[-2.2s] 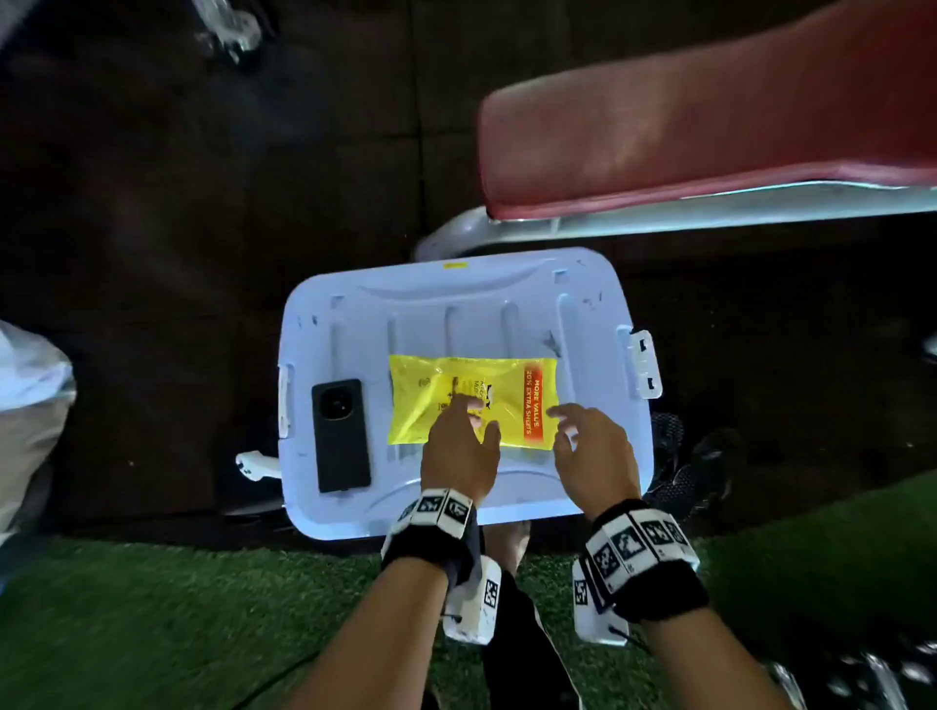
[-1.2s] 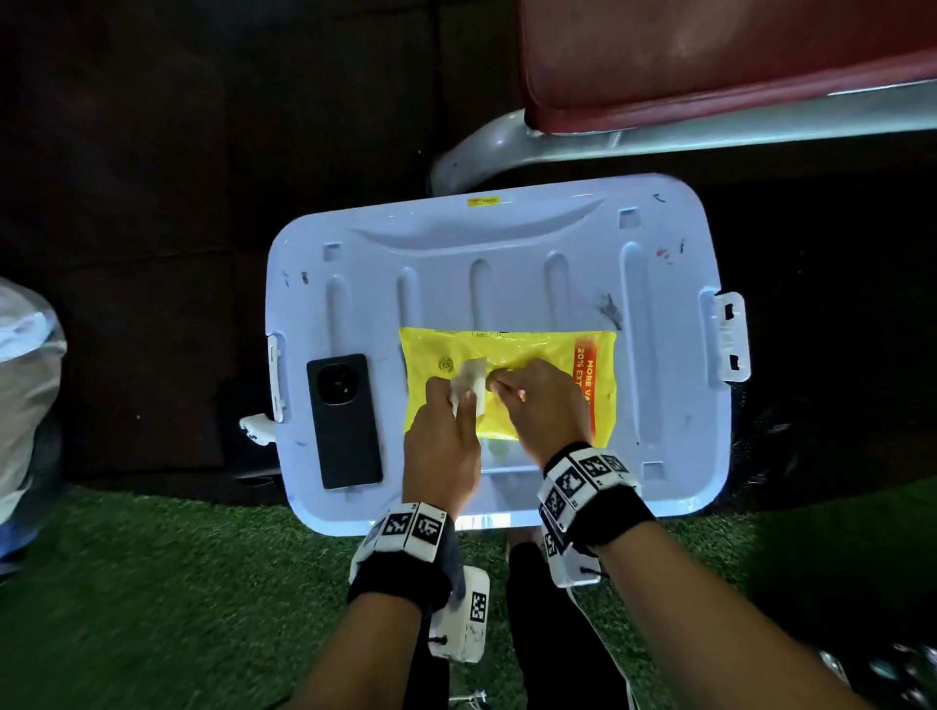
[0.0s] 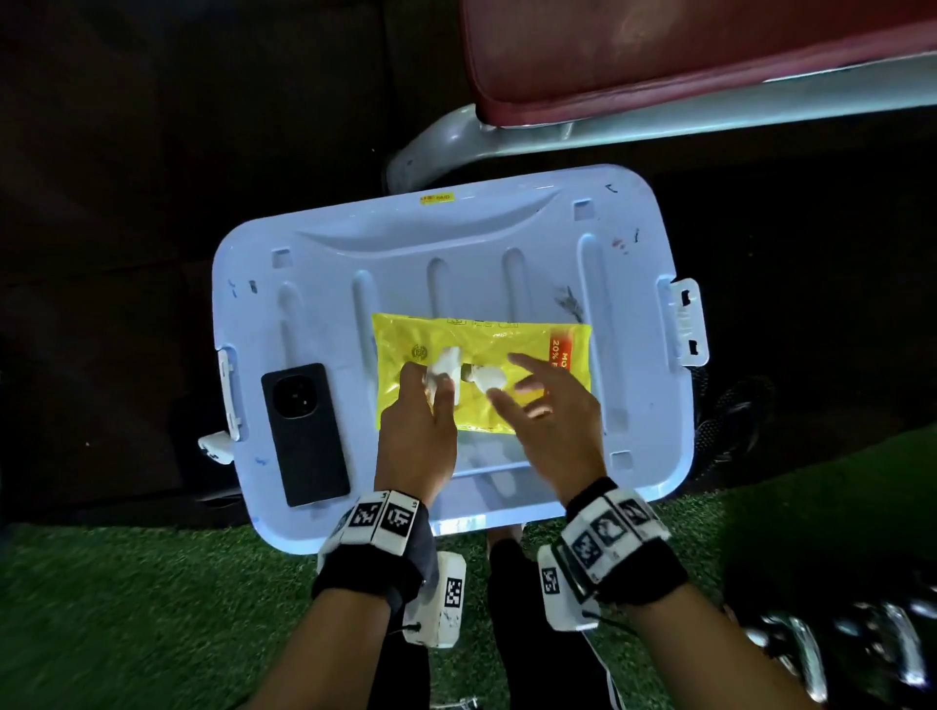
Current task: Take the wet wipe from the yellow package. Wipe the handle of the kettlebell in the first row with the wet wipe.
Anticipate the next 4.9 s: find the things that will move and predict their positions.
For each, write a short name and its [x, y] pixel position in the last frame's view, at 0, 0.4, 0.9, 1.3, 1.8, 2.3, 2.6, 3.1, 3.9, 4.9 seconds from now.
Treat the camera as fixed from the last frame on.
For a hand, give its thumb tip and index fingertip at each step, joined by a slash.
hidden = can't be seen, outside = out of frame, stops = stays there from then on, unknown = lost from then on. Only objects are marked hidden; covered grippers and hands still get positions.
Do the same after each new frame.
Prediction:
yellow wet wipe package: [482, 373] [482, 374] [480, 379] [482, 372] [491, 375] [568, 454] hidden hidden hidden hidden
white wet wipe: [488, 378] [480, 380] [547, 381] [545, 410] [577, 399] [887, 698] outside outside [827, 676] [812, 703]
small black kettlebell with chrome handle: hidden hidden hidden hidden hidden hidden [803, 666] [803, 666] [780, 640] [788, 656]
left hand: [444, 373]/[439, 385] [452, 377]/[443, 389] [455, 378]/[447, 383] [492, 416]/[500, 361] [503, 448]/[502, 367] [735, 610]/[775, 589] [795, 686]/[828, 678] [764, 640]/[785, 594] [760, 643]/[777, 633] [774, 664]/[791, 652]
right hand: [494, 389]/[506, 360] [487, 374]/[486, 375] [580, 367]/[583, 349] [540, 423]/[538, 403] [595, 430]/[584, 391] [901, 708]/[919, 683] outside outside [826, 689]/[829, 673] [813, 707]/[832, 709]

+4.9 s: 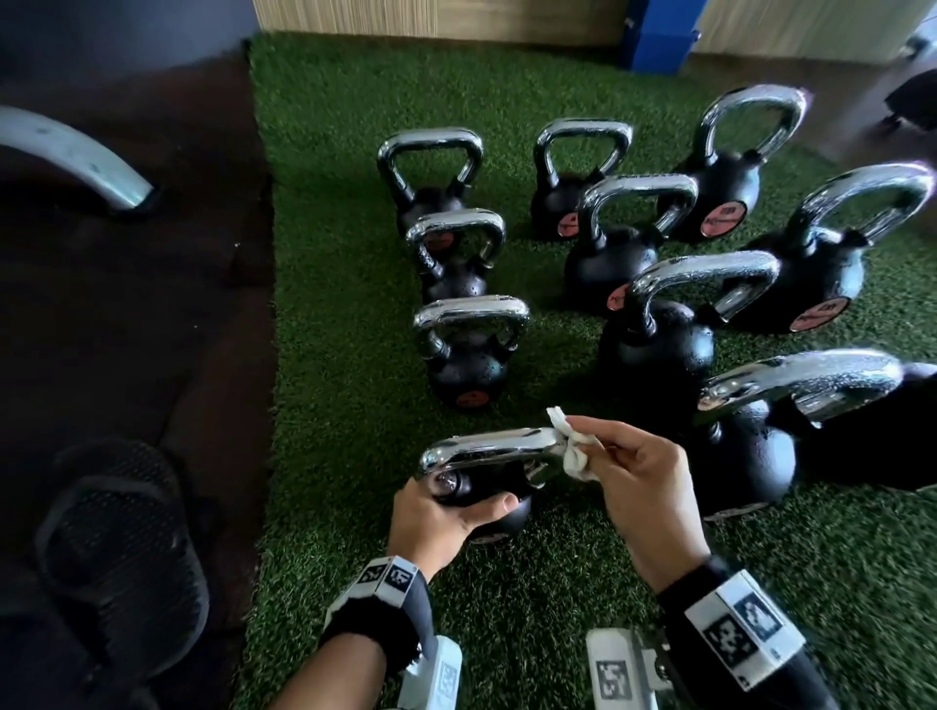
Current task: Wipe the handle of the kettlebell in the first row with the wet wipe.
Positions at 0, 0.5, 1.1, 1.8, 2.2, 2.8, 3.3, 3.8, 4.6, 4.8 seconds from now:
white wet wipe: [571, 447] [559, 481] [557, 502] [531, 451] [479, 452] [423, 468] [436, 487] [481, 416] [480, 403] [485, 442]
small black kettlebell with chrome handle: [490, 480] [492, 479] [500, 473] [537, 469] [508, 480] [492, 478] stops
left hand: [523, 499]/[495, 466] [515, 506]/[490, 478] [480, 457]/[521, 455] [531, 453]/[542, 416] [467, 463]/[474, 417] [410, 479]/[400, 440] [431, 496]/[417, 472] [476, 430]/[474, 412] [482, 410]/[480, 385] [491, 438]/[488, 421]
right hand: [580, 445]/[569, 419] [549, 478]/[550, 453] [559, 525]/[564, 492] [508, 501]/[519, 465] [506, 491]/[521, 480] [506, 491]/[522, 483] [507, 488]/[522, 476] [521, 503]/[515, 477] [493, 492]/[506, 453] [493, 494]/[504, 458]

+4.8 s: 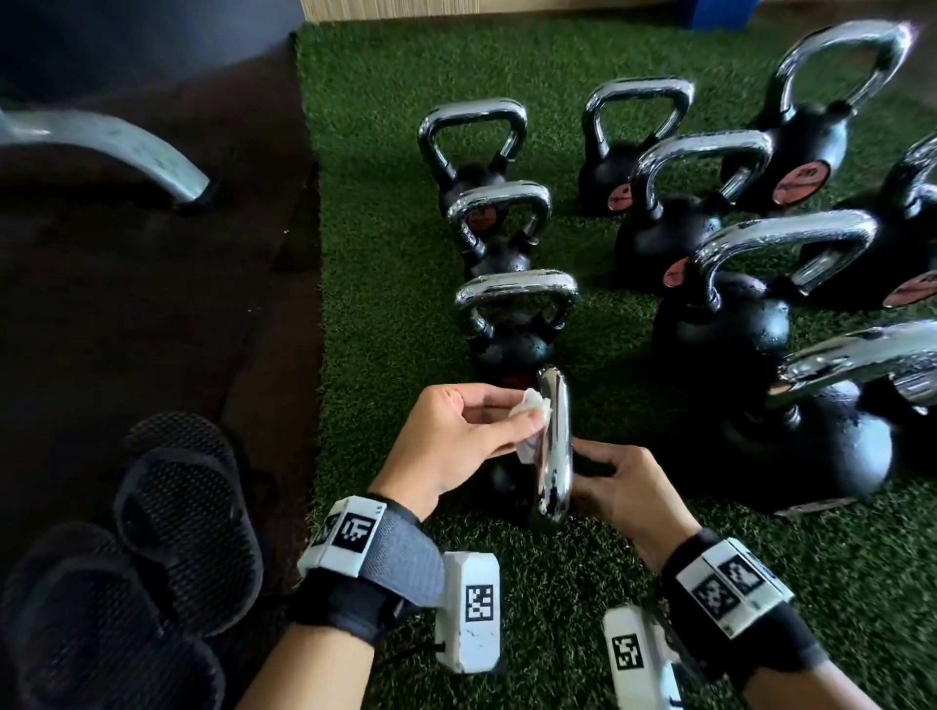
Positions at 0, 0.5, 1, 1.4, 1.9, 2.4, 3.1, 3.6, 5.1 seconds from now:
white wet wipe: [530, 422] [525, 498] [521, 510] [525, 466] [576, 427] [563, 411] [565, 394] [574, 452] hidden
left hand: [537, 417]/[534, 399] [537, 503]/[531, 478] [527, 527]/[524, 501] [516, 470]/[518, 436] [516, 415]/[519, 404] [566, 539]/[541, 400] [561, 530]/[526, 394] [560, 528]/[533, 405] [555, 543]/[531, 396]
right hand: [539, 477]/[551, 441] [541, 479]/[549, 441] [539, 477]/[548, 438] [587, 451]/[586, 415] [573, 436]/[580, 406] [554, 412]/[552, 394] [564, 394]/[552, 373] [574, 461]/[570, 439] [545, 494]/[531, 500]

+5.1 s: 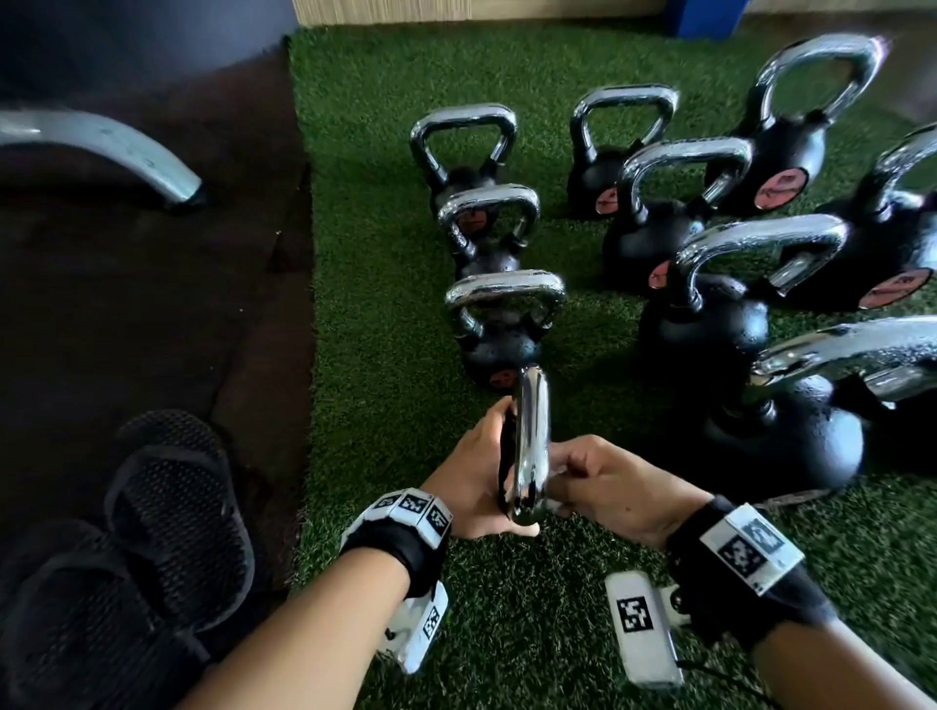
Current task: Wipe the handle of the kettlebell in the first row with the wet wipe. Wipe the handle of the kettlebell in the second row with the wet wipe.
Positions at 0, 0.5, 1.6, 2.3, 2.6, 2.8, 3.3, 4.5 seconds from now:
white wet wipe: hidden [561, 443] [506, 406] [561, 487] [612, 472] [617, 439] [626, 332] [510, 276]
small black kettlebell with chrome handle: [527, 451] [529, 446] [530, 447] [525, 451] [530, 454] [525, 460] [495, 450] [495, 450]
small black kettlebell with chrome handle: [504, 328] [504, 328] [504, 328] [504, 328] [504, 328] [504, 328] [504, 328] [487, 318]
left hand: [541, 535]/[518, 394] [542, 536]/[529, 388] [539, 534]/[521, 397] [503, 388]/[568, 382] [492, 404]/[498, 391] [492, 445]/[468, 436] [400, 395]/[417, 366] [508, 359]/[487, 328]
right hand: [530, 487]/[517, 493] [539, 450]/[517, 448] [529, 409]/[542, 410] [500, 512]/[528, 498] [565, 494]/[580, 471] [578, 456]/[591, 432] [613, 347]/[602, 316] [516, 299]/[504, 284]

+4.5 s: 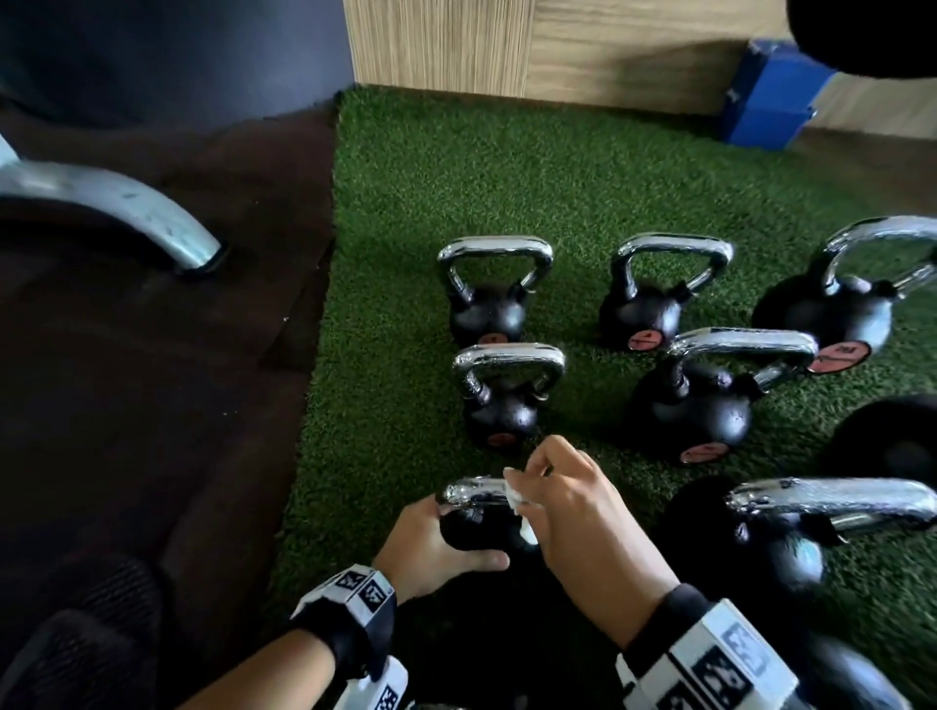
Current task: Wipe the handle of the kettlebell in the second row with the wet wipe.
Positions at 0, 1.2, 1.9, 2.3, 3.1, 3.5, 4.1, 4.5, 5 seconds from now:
white wet wipe: [520, 505] [591, 511] [582, 535] [553, 447] [500, 487] [452, 493] [447, 527] [482, 471] [496, 456]
small black kettlebell with chrome handle: [488, 518] [510, 524] [509, 521] [531, 505] [520, 523] [515, 522] [511, 524] [508, 504] [510, 501]
left hand: [506, 565]/[488, 506] [506, 557]/[490, 482] [438, 534]/[489, 483] [517, 417]/[539, 436] [484, 503]/[502, 465] [437, 509]/[448, 471] [450, 529]/[451, 520] [489, 473]/[487, 456] [503, 455]/[506, 436]
right hand: [524, 538]/[511, 518] [598, 505]/[573, 482] [590, 517]/[573, 514] [558, 456]/[560, 422] [530, 543]/[543, 512] [531, 544]/[558, 533] [532, 546]/[555, 532] [534, 562]/[531, 570] [508, 520]/[512, 478]

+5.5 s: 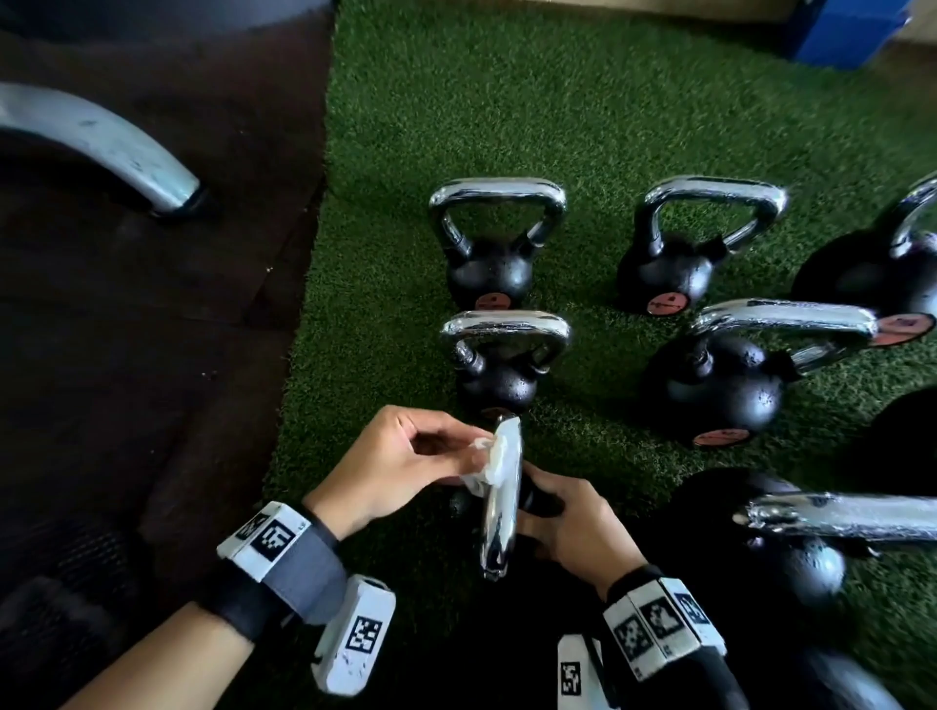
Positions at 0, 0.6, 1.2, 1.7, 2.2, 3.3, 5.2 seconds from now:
white wet wipe: [492, 457] [475, 554] [463, 469] [508, 421] [519, 447] [485, 490] [490, 465]
small black kettlebell with chrome handle: [498, 496] [492, 493] [496, 498] [496, 498] [495, 496] [473, 459] [487, 491]
left hand: [483, 457]/[491, 438] [464, 571]/[466, 547] [460, 468]/[455, 449] [473, 417]/[496, 429] [514, 562]/[514, 454] [484, 551]/[487, 501] [515, 500]/[537, 484]
right hand: [489, 515]/[496, 462] [492, 511]/[497, 469] [525, 464]/[522, 429] [500, 451]/[513, 415] [506, 460]/[509, 454] [481, 512]/[492, 481] [492, 500]/[480, 478]

